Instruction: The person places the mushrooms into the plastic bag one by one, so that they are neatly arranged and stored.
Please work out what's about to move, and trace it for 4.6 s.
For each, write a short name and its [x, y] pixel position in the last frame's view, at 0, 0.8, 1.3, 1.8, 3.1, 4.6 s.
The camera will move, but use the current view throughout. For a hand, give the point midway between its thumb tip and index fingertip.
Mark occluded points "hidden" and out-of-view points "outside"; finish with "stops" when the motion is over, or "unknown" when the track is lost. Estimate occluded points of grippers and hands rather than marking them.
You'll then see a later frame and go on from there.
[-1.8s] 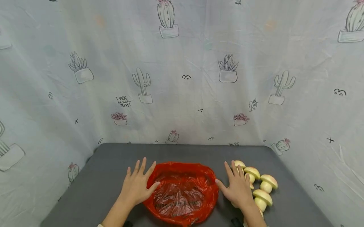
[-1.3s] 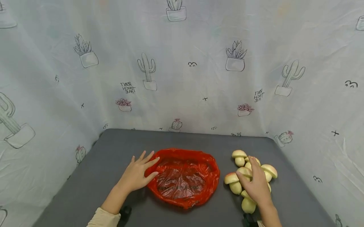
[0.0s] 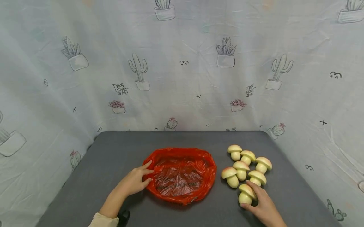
cream toy mushroom: [247, 194] [244, 192] [228, 180] [195, 166] [162, 168] [160, 171]
right hand: [242, 195] [240, 192] [223, 179] [190, 167] [156, 169] [174, 159]

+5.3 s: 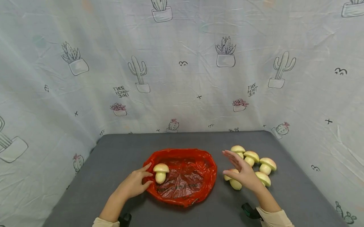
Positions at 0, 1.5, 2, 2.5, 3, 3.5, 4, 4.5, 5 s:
cream toy mushroom: [262, 180] [262, 180] [261, 182] [262, 179] [248, 171] [216, 170] [190, 167] [177, 165] [175, 167]
right hand: [224, 162] [260, 180] [260, 180] [260, 176] [246, 169] [215, 168] [187, 165] [173, 164] [171, 165]

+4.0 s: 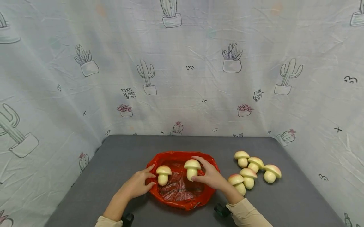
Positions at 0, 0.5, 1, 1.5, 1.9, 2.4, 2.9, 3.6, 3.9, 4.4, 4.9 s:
cream toy mushroom: [192, 169] [179, 167] [178, 169] stops
right hand: [190, 168] [176, 166] [174, 167] [175, 167] [183, 162] [212, 155] [252, 160] [279, 168] [278, 170] [272, 171] [273, 171]

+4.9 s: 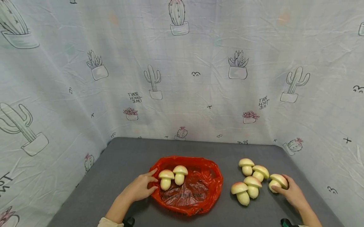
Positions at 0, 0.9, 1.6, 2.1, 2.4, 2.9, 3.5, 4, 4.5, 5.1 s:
cream toy mushroom: [278, 183] [266, 169] [215, 172] [198, 170] [195, 172] stops
right hand: [279, 181] [267, 167] [213, 169] [195, 168] [193, 170] [191, 171] [197, 167] [221, 165] [250, 175] [251, 183]

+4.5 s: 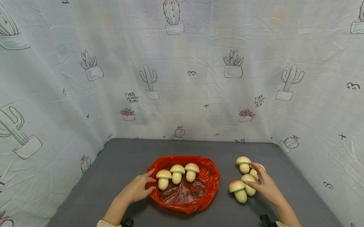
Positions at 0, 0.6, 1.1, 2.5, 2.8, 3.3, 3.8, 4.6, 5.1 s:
cream toy mushroom: [249, 184] [249, 184] [250, 184] [215, 170] [208, 169] [205, 172] [205, 175] stops
right hand: [247, 173] [249, 181] [248, 183] [214, 167] [206, 168] [203, 171] [203, 172] [237, 161] [260, 167]

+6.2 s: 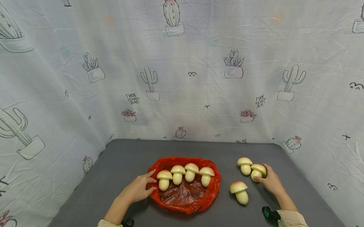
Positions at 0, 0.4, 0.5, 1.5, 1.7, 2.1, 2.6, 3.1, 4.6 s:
cream toy mushroom: [258, 173] [260, 173] [260, 172] [215, 166] [199, 172] [175, 188] [170, 196] stops
right hand: [259, 172] [261, 172] [261, 172] [215, 164] [197, 170] [173, 187] [167, 195] [169, 191] [234, 188]

